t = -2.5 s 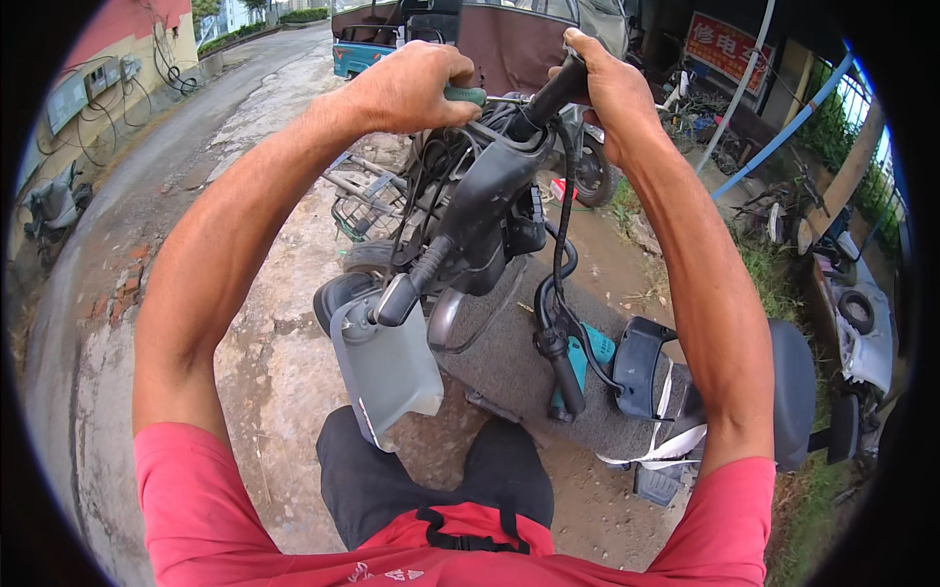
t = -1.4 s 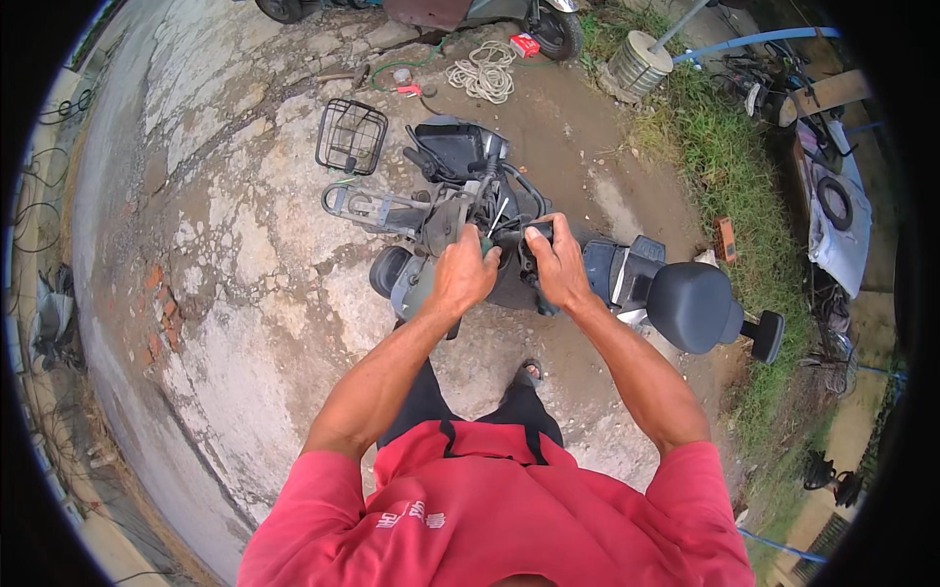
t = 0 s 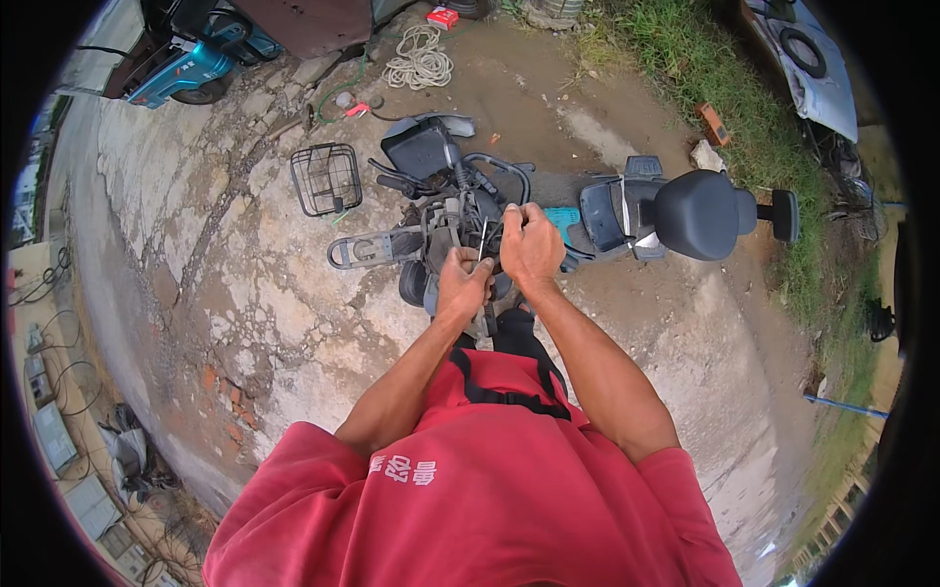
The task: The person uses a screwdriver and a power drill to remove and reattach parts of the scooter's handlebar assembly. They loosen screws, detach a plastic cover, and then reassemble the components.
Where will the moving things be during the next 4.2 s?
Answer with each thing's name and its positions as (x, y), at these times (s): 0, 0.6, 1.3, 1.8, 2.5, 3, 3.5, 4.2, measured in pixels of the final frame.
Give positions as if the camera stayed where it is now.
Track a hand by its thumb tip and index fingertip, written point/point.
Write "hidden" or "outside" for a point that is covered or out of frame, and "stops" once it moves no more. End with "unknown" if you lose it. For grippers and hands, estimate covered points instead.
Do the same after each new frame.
green-handled screwdriver: (482, 252) (474, 292) (496, 266) (494, 270) (493, 355) (584, 292) (538, 226) (573, 224)
black metal stem tube: (517, 223) (512, 218) (525, 249) (525, 249) (525, 249) (525, 249) (506, 251) (534, 245)
scooter handlebar assembly with black plastic cover: (477, 235) (476, 234) (478, 239) (476, 231) (491, 217) (477, 230) (470, 238) (472, 239)
left hand: (491, 260)/(480, 257) (490, 257)/(470, 211) (473, 228)/(465, 214) (480, 236)/(460, 250) (503, 271)/(471, 282) (461, 246)/(455, 245) (463, 273)/(457, 270) (464, 271)/(458, 269)
right hand: (512, 205)/(516, 221) (511, 202)/(515, 215) (491, 293)/(503, 280) (493, 279)/(514, 285) (490, 356)/(498, 348) (556, 287)/(554, 297) (513, 264)/(546, 224) (546, 268)/(576, 227)

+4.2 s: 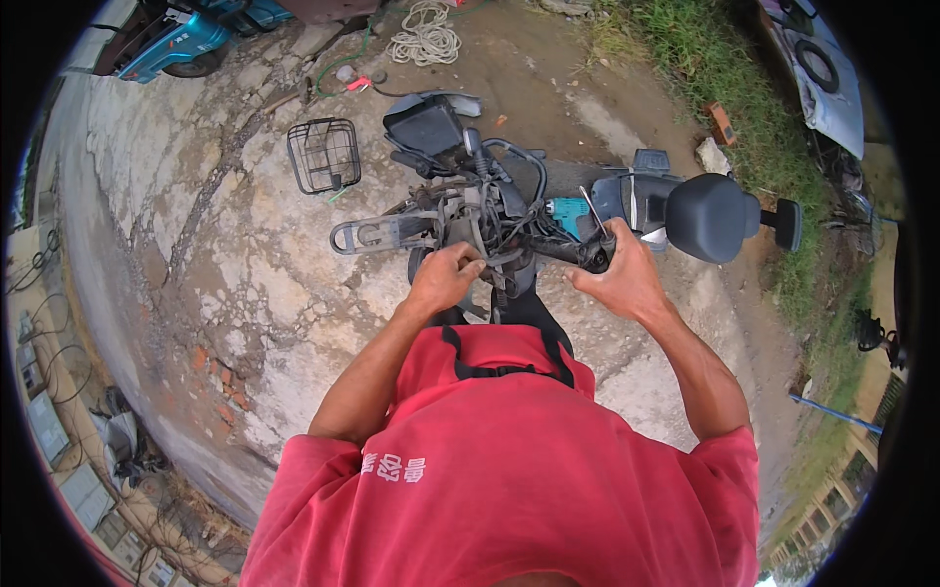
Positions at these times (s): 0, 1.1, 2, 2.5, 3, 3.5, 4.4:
green-handled screwdriver: (602, 229) (626, 313) (599, 249) (600, 252) (570, 268) (556, 219) (550, 223)
black metal stem tube: (566, 251) (631, 253) (618, 218) (616, 208) stops
left hand: (480, 266)/(473, 263) (473, 264)/(470, 265) (429, 309)/(426, 314) (431, 303)/(428, 306) (454, 281)/(453, 281) (481, 248)/(468, 220) (482, 240)/(465, 206)
right hand: (573, 273)/(603, 232) (645, 285)/(626, 292) (612, 239)/(600, 238) (608, 243)/(600, 243) (568, 274)/(563, 264) (531, 223)/(541, 227) (526, 236)/(550, 222)

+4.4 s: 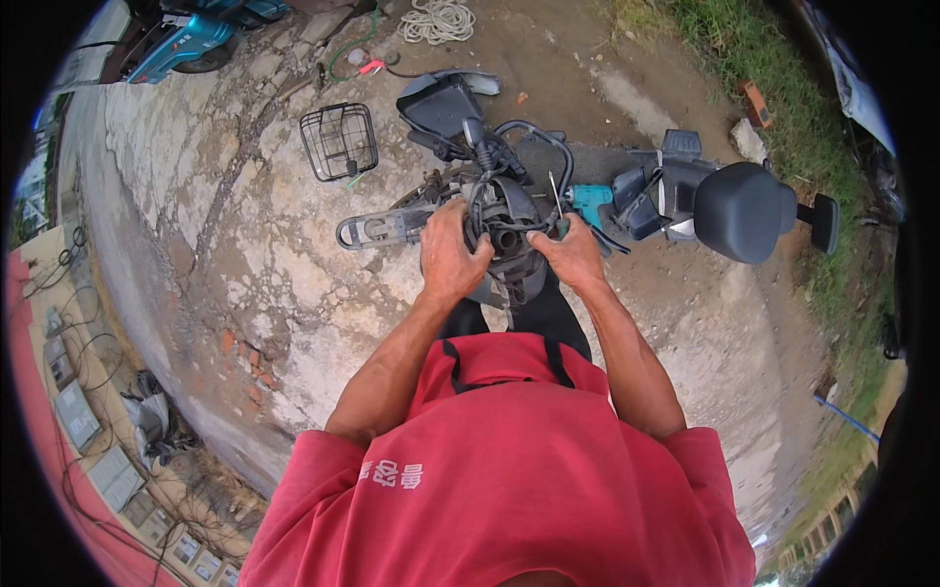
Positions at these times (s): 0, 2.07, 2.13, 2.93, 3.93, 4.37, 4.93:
green-handled screwdriver: (561, 220) (551, 209) (553, 207) (535, 230) (507, 249) (539, 274) (642, 245)
scooter handlebar assembly with black plastic cover: (501, 227) (503, 211) (504, 209) (495, 229) (491, 210) (503, 229) (478, 225)
left hand: (483, 240)/(464, 204) (502, 253)/(510, 225) (500, 254)/(510, 226) (463, 261)/(454, 235) (495, 247)/(470, 212) (488, 242)/(469, 216) (476, 249)/(451, 220)
right hand: (532, 236)/(562, 217) (534, 232)/(556, 216) (534, 231)/(557, 217) (523, 239)/(526, 232) (509, 263)/(508, 233) (537, 282)/(530, 259) (641, 229)/(641, 226)

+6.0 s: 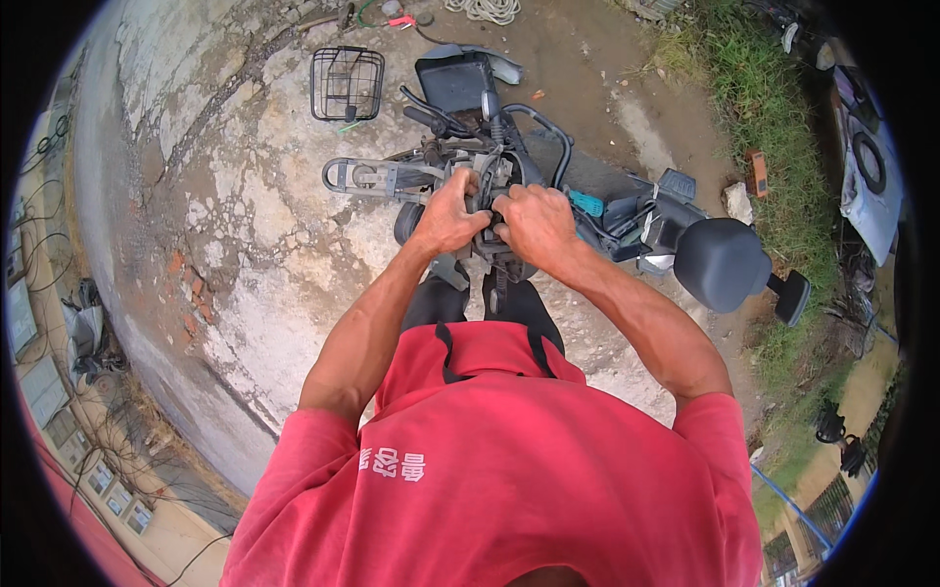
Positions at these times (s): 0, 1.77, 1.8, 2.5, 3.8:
right hand: (505, 230)/(507, 213) (531, 218)/(539, 216) (530, 217)/(537, 213) (523, 218)/(535, 218) (521, 220)/(530, 216)

